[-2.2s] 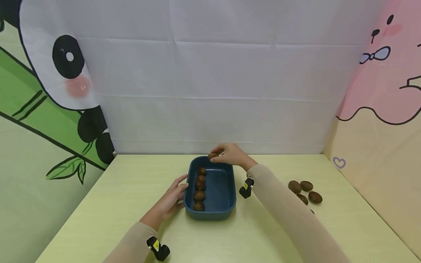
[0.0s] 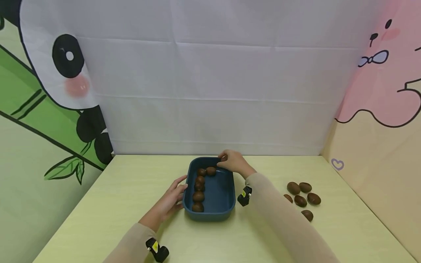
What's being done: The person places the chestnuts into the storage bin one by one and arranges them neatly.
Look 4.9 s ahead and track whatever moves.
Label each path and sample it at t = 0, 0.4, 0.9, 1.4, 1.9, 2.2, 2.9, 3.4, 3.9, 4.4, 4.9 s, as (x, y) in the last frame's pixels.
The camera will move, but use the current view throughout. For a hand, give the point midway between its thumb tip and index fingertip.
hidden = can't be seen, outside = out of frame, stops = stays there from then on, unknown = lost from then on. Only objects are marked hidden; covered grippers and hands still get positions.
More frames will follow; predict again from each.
brown chestnut: (288, 199) (288, 199) (288, 199) (287, 199) (287, 198) (285, 197) (268, 184) (240, 177) (218, 176) (212, 179) (210, 180)
right hand: (212, 161) (228, 167) (257, 182) (275, 196) (276, 198) (275, 196) (257, 184) (231, 177) (209, 177) (204, 180) (204, 181)

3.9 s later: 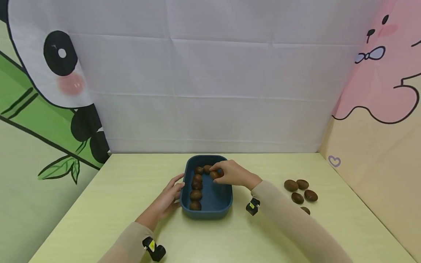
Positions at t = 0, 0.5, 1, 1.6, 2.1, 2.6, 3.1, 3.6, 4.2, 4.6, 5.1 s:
brown chestnut: (214, 175) (208, 178) stops
brown chestnut: (287, 211) (287, 211) (287, 211) (287, 211) (287, 211) (287, 211) (287, 211) (287, 210) (285, 210) (274, 201) (246, 188)
right hand: (206, 175) (201, 178) (200, 179) (200, 178) (206, 175) (224, 176) (255, 189) (276, 209) (275, 210) (264, 201) (237, 189)

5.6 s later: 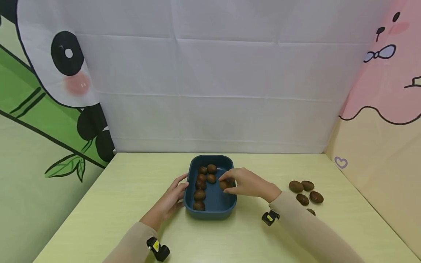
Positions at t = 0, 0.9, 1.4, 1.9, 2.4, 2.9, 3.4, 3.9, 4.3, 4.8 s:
brown chestnut: (224, 185) (211, 187) stops
brown chestnut: (296, 186) (296, 186) (296, 186) (296, 186) (296, 186) (296, 186) (296, 187) (295, 187) (288, 183) (262, 174)
right hand: (216, 186) (204, 187) (204, 186) (209, 184) (235, 178) (278, 177) (287, 184) (287, 186) (279, 181) (254, 175)

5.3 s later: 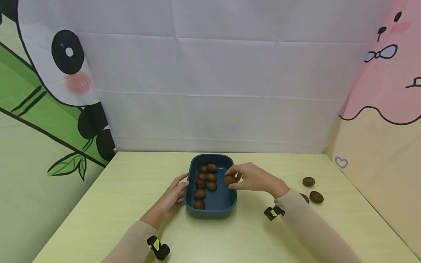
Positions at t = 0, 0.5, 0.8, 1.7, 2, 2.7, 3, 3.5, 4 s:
brown chestnut: (230, 180) (213, 192) stops
brown chestnut: (309, 214) (309, 214) (309, 214) (309, 214) (309, 214) (309, 214) (309, 214) (308, 214) (297, 206)
right hand: (221, 181) (206, 192) (206, 194) (209, 188) (221, 182) (277, 192) (293, 206) (299, 214) (286, 207)

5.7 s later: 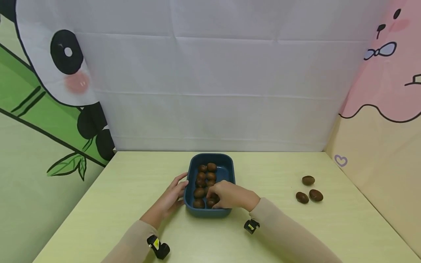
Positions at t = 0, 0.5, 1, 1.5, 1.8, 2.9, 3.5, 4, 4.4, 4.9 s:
brown chestnut: (302, 197) (302, 197) (302, 197) (302, 197) (302, 197) (301, 196) (294, 194) (273, 183) (251, 181) (225, 192)
right hand: (204, 204) (205, 203) (209, 198) (234, 188) (256, 186) (293, 197) (285, 195) (264, 184) (243, 182) (219, 192)

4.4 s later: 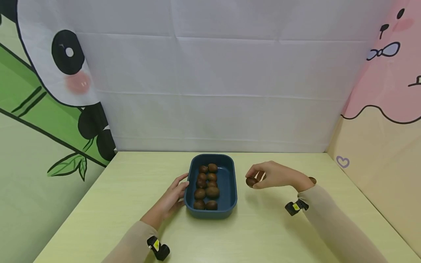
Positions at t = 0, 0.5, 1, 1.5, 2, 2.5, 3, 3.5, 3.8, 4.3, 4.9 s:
brown chestnut: (252, 182) (226, 193) (223, 202) stops
brown chestnut: (321, 197) (321, 197) (321, 197) (321, 197) (321, 197) (321, 197) (322, 196) (324, 195) (324, 195) (317, 199) (279, 188)
right hand: (244, 183) (219, 193) (217, 201) (216, 202) (219, 192) (248, 189) (295, 193) (312, 195) (314, 195) (306, 199) (270, 190)

